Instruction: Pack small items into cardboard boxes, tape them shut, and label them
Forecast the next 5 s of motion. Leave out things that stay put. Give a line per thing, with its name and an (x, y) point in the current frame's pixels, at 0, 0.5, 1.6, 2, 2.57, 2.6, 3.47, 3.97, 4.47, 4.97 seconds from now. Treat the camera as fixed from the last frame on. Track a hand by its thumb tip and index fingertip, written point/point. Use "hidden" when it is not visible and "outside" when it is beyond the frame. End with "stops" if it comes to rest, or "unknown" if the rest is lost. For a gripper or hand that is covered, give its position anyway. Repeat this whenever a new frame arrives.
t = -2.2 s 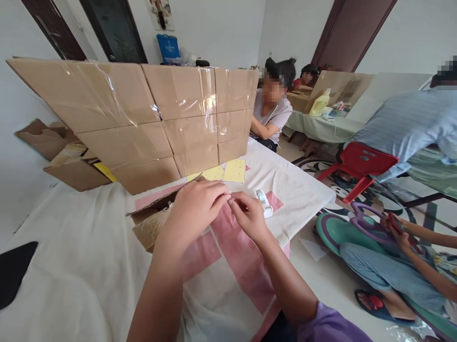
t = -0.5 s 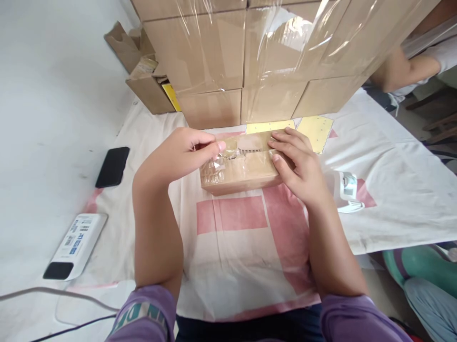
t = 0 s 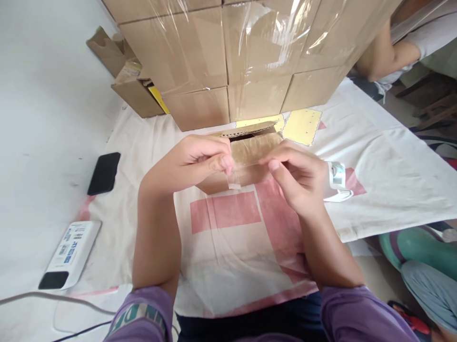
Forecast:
small brown cardboard box: (243, 157) (243, 157) (234, 158) (230, 157) (226, 158) (226, 158) (226, 160) (224, 159) (227, 158) (228, 160)
strip of clear tape: (237, 175) (247, 188) (263, 153) (253, 145) (253, 146) (253, 146) (254, 144) (249, 146) (254, 146) (259, 148)
left hand: (241, 158)/(226, 180) (260, 174)/(242, 191) (242, 151)/(248, 150) (241, 155)/(241, 165) (236, 149)/(240, 161) (237, 149)/(241, 160) (239, 149)/(242, 157) (237, 150)/(237, 148) (240, 154)/(237, 150) (240, 153)/(251, 152)
right hand: (268, 159)/(257, 161) (251, 190)/(249, 195) (277, 151)/(277, 159) (259, 140)/(262, 146) (258, 140)/(262, 147) (258, 140)/(262, 146) (258, 135)/(267, 141) (251, 143)/(267, 153) (264, 145)/(263, 140) (287, 161)/(262, 145)

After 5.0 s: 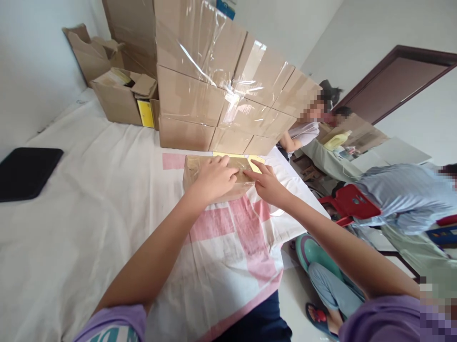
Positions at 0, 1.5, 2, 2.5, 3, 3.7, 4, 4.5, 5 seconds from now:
small brown cardboard box: (218, 178) (297, 162) (295, 161) (295, 161) (292, 161) (291, 157) (291, 157) hidden hidden
brown cardboard box with old tape on its flaps: (120, 98) (120, 98) (120, 98) (120, 98) (120, 98) (120, 98) (120, 98) (76, 83) (77, 84)
yellow snack box: (146, 113) (146, 113) (146, 113) (146, 113) (146, 113) (146, 113) (146, 113) (103, 103) (104, 102)
left hand: (232, 173)/(236, 174) (231, 194)/(234, 189) (231, 195)/(235, 189) (230, 196)/(234, 188) (231, 196)/(233, 189) (232, 192)/(235, 179) (152, 143)/(156, 145) (95, 107)/(66, 71) unknown
right hand: (257, 183)/(242, 171) (296, 169)/(312, 169) (304, 177)/(300, 182) (295, 175)/(293, 177) (288, 173)/(308, 170) (286, 177)/(291, 181) (239, 148)/(248, 157) (91, 112)/(101, 99) (87, 120)/(91, 106)

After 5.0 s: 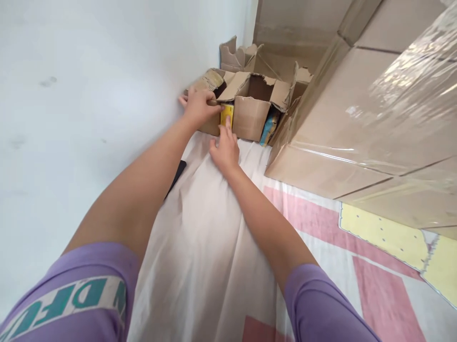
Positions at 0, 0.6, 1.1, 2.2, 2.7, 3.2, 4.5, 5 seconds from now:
brown cardboard box with old tape on its flaps: (213, 101) (212, 101) (207, 105) outside outside outside outside (321, 307)
yellow snack box: (226, 117) (226, 118) (219, 130) outside outside hidden hidden hidden
right hand: (208, 137)/(216, 122) (213, 138)/(220, 128) (242, 124)/(234, 126) unknown

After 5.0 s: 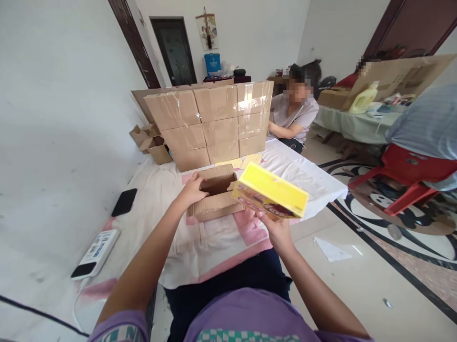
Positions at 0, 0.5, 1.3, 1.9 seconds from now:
yellow snack box: (270, 193) (229, 161) (214, 190) (210, 198)
left hand: (208, 194)/(207, 183) (200, 194)/(205, 183) (188, 193)/(186, 183) (192, 191)/(194, 184)
right hand: (256, 211)/(259, 200) (230, 177)/(238, 174) (229, 192)/(226, 183) (222, 195)/(216, 198)

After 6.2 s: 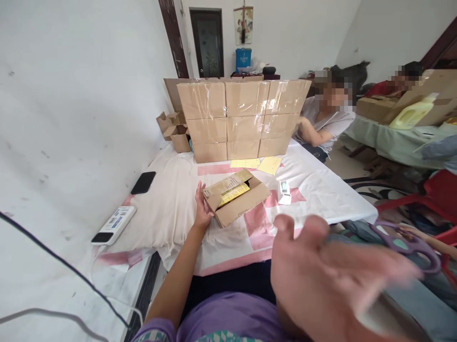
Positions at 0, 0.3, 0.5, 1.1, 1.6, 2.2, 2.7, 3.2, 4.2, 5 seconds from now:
brown cardboard box with old tape on its flaps: (236, 198) (236, 196) (235, 195) (237, 199) (236, 198) (236, 198) (233, 195) (231, 187) stops
left hand: (213, 216)/(199, 186) (216, 215)/(205, 186) (214, 211)/(203, 186) (211, 213)/(207, 187) (211, 211)/(206, 186) (223, 206)/(221, 203) (224, 198)/(218, 192) (225, 185)/(221, 181) (287, 208)/(288, 180) (288, 209)/(289, 185)

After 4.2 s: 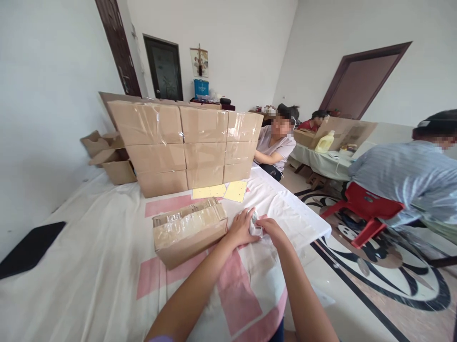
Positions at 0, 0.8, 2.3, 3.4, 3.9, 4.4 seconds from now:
strip of clear tape: hidden (259, 236) (214, 261) (210, 208) stops
left hand: (260, 241)/(256, 208) (260, 243)/(257, 213) (205, 271)/(204, 278) (212, 208)/(210, 207) (209, 212)/(208, 210) (206, 208)/(202, 205)
right hand: (255, 221)/(257, 227) (258, 231)/(263, 239) (220, 265)/(224, 272) (219, 200)/(208, 196) (218, 201)/(207, 199) (215, 206)/(210, 197)

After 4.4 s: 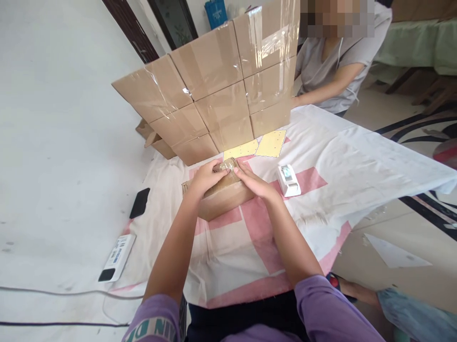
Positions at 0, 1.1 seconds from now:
brown cardboard box with old tape on its flaps: (220, 192) (321, 124)
left hand: (229, 170)/(226, 168) (193, 187)/(193, 191)
right hand: (233, 167)/(233, 158) (316, 131)/(341, 118)

